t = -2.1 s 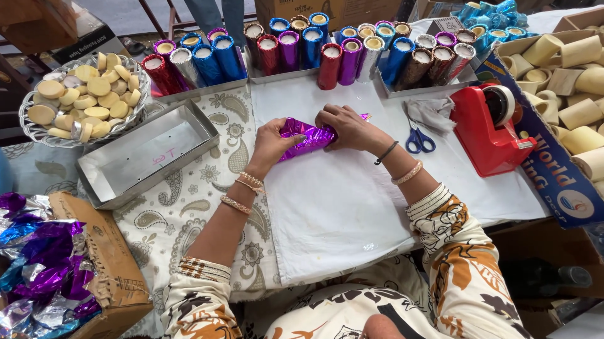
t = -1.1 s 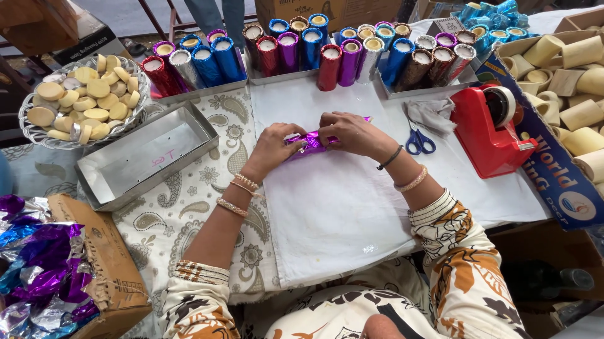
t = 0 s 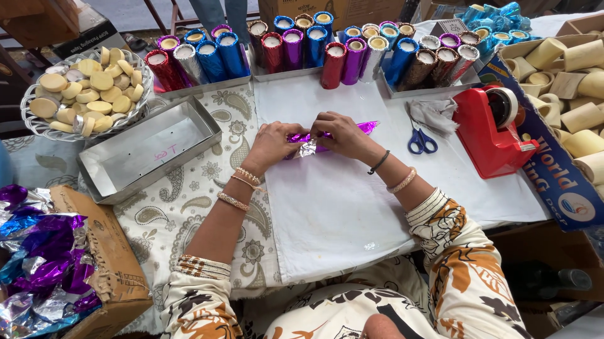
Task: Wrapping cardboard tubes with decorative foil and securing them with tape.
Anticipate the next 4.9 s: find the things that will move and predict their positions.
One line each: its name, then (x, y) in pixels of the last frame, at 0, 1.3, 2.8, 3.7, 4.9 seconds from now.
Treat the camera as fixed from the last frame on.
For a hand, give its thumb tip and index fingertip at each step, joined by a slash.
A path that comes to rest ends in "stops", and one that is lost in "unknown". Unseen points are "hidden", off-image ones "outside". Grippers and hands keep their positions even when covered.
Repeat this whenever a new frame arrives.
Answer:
left hand: (304, 143)/(306, 133) (288, 127)/(282, 134) (281, 127)/(280, 123) (268, 123)/(267, 108) (275, 128)/(273, 131)
right hand: (317, 142)/(315, 135) (311, 139)/(309, 130) (310, 146)/(303, 134) (311, 156)/(303, 139) (311, 159)/(305, 137)

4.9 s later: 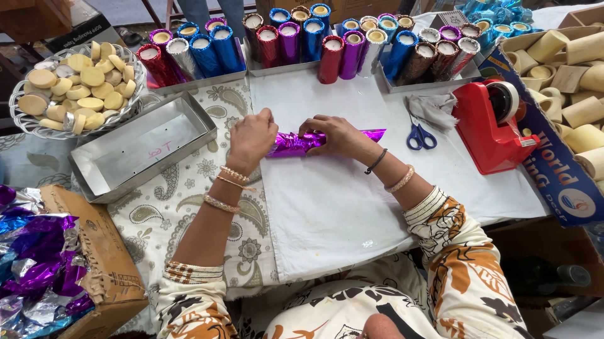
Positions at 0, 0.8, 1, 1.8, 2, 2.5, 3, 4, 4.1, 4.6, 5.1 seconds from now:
small piece of clear tape: hidden hidden hidden hidden hidden hidden hidden (511, 144) (509, 150) (410, 145) (284, 132)
left hand: (271, 124)/(269, 128) (294, 133)/(272, 111) (294, 131)/(271, 111) (291, 129)/(275, 113) (288, 126)/(272, 114) (287, 132)/(273, 114) (290, 132)/(276, 113) (288, 129)/(275, 111) (288, 129)/(275, 111) stops
right hand: (307, 156)/(301, 134) (304, 154)/(301, 130) (304, 152)/(302, 130) (304, 146)/(300, 130) (304, 146)/(299, 131) (299, 148)/(295, 135) (478, 117)/(479, 114) (511, 147)/(513, 147) (511, 150)/(512, 151) (415, 151)/(415, 148) (287, 138)/(289, 133)

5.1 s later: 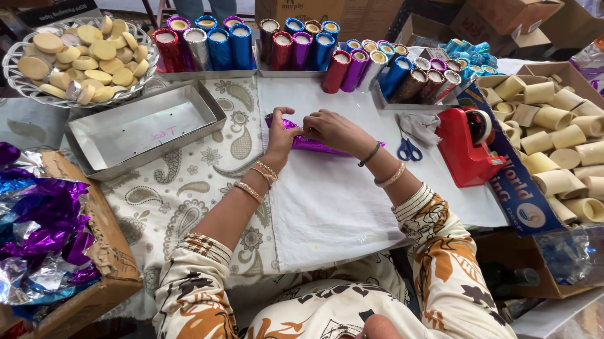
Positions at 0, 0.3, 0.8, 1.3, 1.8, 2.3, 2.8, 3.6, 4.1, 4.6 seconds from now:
purple foil-wrapped tube: (321, 142) (321, 142) (322, 141) (321, 139) (322, 138) (312, 111) (289, 103) (335, 103) (314, 119) (311, 112)
left hand: (304, 132)/(293, 112) (306, 131)/(294, 113) (305, 130)/(293, 112) (305, 133)/(295, 107) (293, 121)/(286, 106) (298, 105)/(289, 103) (282, 96)/(280, 95) (314, 121)/(314, 123) (309, 114)/(301, 95) (308, 116)/(296, 93)
right hand: (306, 135)/(309, 131) (306, 135)/(310, 129) (310, 136)/(315, 120) (316, 129)/(312, 126) (322, 151)/(310, 125) (318, 115)/(309, 102) (326, 124)/(321, 92) (333, 114)/(329, 89) (311, 131)/(306, 110) (312, 120)/(304, 97)

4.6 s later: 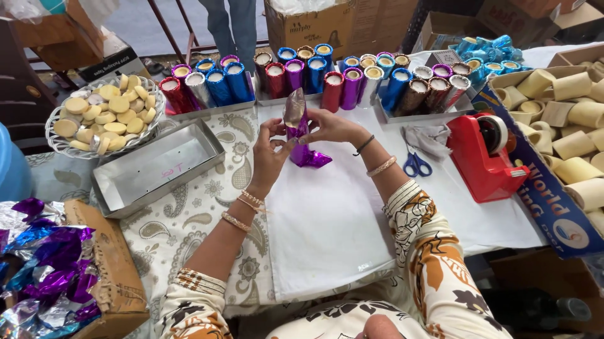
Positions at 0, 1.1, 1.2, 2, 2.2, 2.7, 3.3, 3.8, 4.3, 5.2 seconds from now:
left hand: (295, 140)/(281, 119) (302, 122)/(290, 105) (302, 122)/(290, 104) (296, 116)/(290, 103) (294, 113)/(286, 100) (294, 113)/(283, 96) (304, 124)/(292, 93) (296, 117)/(287, 88) (293, 121)/(300, 102) (290, 123)/(297, 101)
right hand: (301, 142)/(292, 120) (300, 123)/(304, 99) (303, 120)/(305, 98) (303, 123)/(305, 100) (299, 125)/(301, 103) (300, 124)/(292, 107) (299, 118)/(301, 112) (302, 123)/(297, 111) (308, 126)/(298, 112) (306, 121)/(304, 113)

